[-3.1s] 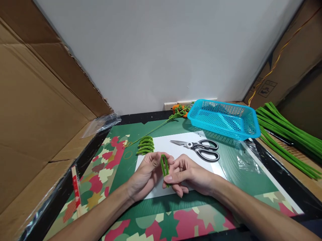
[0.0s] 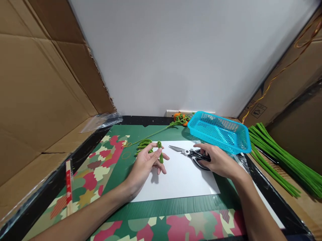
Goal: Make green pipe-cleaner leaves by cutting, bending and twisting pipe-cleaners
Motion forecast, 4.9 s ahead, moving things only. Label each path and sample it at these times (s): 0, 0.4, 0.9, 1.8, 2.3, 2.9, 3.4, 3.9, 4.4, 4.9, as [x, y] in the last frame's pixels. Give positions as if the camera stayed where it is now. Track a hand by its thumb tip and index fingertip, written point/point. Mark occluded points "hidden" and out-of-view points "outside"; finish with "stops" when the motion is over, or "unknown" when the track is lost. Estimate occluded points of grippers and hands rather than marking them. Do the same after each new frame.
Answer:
folded green pipe cleaner: [161, 155] [157, 153] [148, 146] [155, 153] [157, 150] [157, 150] [158, 151] [160, 154] stops
black and white scissors: [193, 154] [187, 144] [186, 163] [170, 169] [174, 165] [176, 172] [179, 171] [179, 170] [177, 172] [177, 173]
left hand: [164, 148]/[162, 150] [160, 149]/[160, 152] [150, 144]/[148, 153] [157, 148]/[156, 156] [160, 145]/[160, 150] [161, 151]/[162, 157] [163, 152]/[155, 165] [165, 153]/[159, 162] [165, 156]/[162, 163] [166, 155]/[162, 166]
right hand: [200, 159]/[193, 147] [194, 150]/[194, 133] [198, 163]/[174, 164] [169, 177]/[161, 175] [170, 172]/[160, 174] [168, 185]/[161, 181] [181, 174]/[163, 184] [179, 175]/[167, 184] [169, 191]/[168, 181] [175, 200]/[170, 182]

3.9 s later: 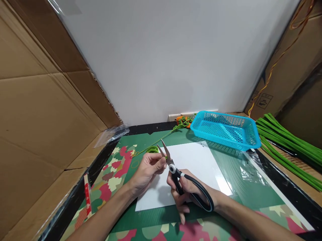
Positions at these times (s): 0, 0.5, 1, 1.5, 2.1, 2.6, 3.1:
folded green pipe cleaner: [165, 159] [166, 160] [167, 161] [166, 156] [161, 152] [160, 156] [158, 161]
black and white scissors: [178, 175] [179, 178] [180, 178] [179, 177] [183, 170] [187, 164] [193, 151]
left hand: [168, 159]/[166, 167] [169, 161]/[168, 169] [170, 161]/[168, 171] [168, 155]/[173, 157] [165, 152]/[164, 155] [165, 160]/[167, 156] [166, 154]/[170, 160]
right hand: [183, 180]/[175, 189] [176, 196]/[176, 186] [184, 204]/[177, 186] [174, 196]/[175, 182] [177, 190]/[176, 176] [189, 172]/[179, 155] [194, 158]/[189, 145]

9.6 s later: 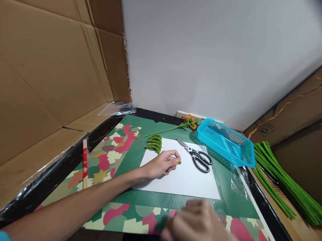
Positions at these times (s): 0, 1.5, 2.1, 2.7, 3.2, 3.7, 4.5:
left hand: [184, 159]/[178, 164] [183, 156]/[178, 162] [183, 159]/[177, 164] [182, 160]/[172, 163] [183, 153]/[171, 157] [183, 154]/[170, 157] [182, 153]/[175, 158]
right hand: [172, 211]/[170, 216] [185, 161]/[185, 165] [184, 165]/[185, 171] [182, 165]/[179, 169] [183, 159]/[180, 160] [183, 161]/[179, 162] [183, 153]/[181, 162]

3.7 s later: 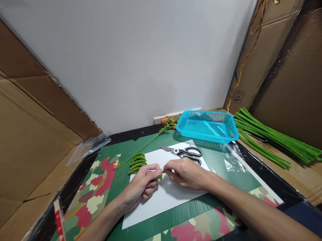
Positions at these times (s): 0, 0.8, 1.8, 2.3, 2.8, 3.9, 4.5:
folded green pipe cleaner: [160, 175] [160, 175] [161, 171] [159, 168] [156, 172] [158, 172] [159, 173]
left hand: [165, 168]/[155, 176] [162, 168]/[159, 176] [164, 167]/[158, 175] [163, 166]/[160, 176] [163, 169]/[161, 177] [164, 171]/[163, 180] [165, 169]/[164, 175]
right hand: [170, 173]/[166, 176] [163, 168]/[164, 177] [166, 159]/[171, 169] [161, 168]/[166, 172] [163, 169]/[167, 173] [165, 174]/[169, 181] [167, 169]/[169, 173]

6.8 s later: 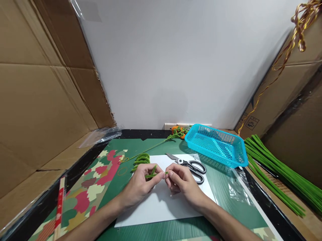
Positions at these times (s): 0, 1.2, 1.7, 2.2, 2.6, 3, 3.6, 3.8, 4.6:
folded green pipe cleaner: [152, 175] [166, 178] [167, 177] [166, 177] [166, 177] [166, 176] [166, 174] [166, 174] [164, 179]
right hand: [168, 170]/[167, 179] [167, 176]/[169, 183] [166, 173]/[170, 183] [166, 173]/[169, 183] [165, 173]/[169, 184] [166, 172]/[170, 183] [168, 174]/[169, 181] [169, 175]/[170, 181] [169, 179]/[170, 185]

